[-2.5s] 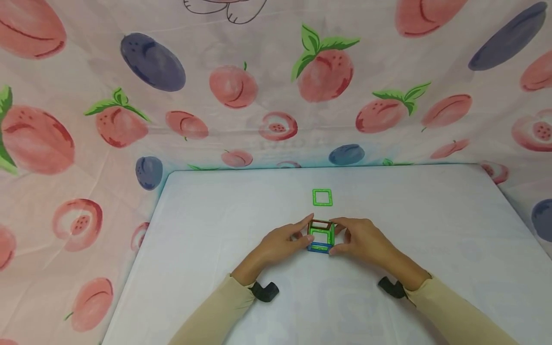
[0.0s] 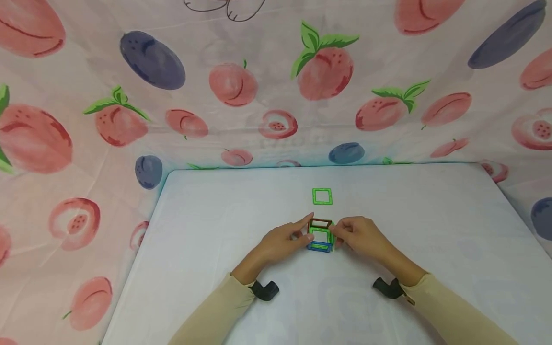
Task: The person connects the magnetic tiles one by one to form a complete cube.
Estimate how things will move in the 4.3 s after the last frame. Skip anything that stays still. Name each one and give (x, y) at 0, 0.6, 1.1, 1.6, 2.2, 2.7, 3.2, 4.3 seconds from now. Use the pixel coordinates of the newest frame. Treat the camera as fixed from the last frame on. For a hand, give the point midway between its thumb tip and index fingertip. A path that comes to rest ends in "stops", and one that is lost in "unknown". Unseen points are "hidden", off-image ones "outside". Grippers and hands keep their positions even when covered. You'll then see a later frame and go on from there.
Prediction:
green square magnetic tile: (323, 196) (323, 196) (323, 196) (323, 196) (321, 195) (324, 197) (326, 200) (328, 220)
right hand: (333, 233) (337, 217) (338, 207) (334, 197) (323, 197) (328, 201) (333, 200) (337, 215)

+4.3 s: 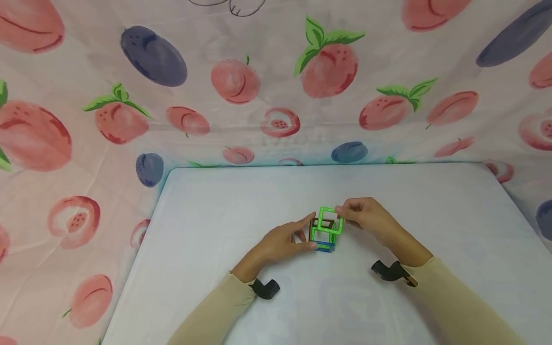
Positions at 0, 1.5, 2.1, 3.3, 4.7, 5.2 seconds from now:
green square magnetic tile: (330, 220) (324, 228) stops
right hand: (340, 215) (331, 221) (328, 235) (338, 240) (329, 232) (327, 234)

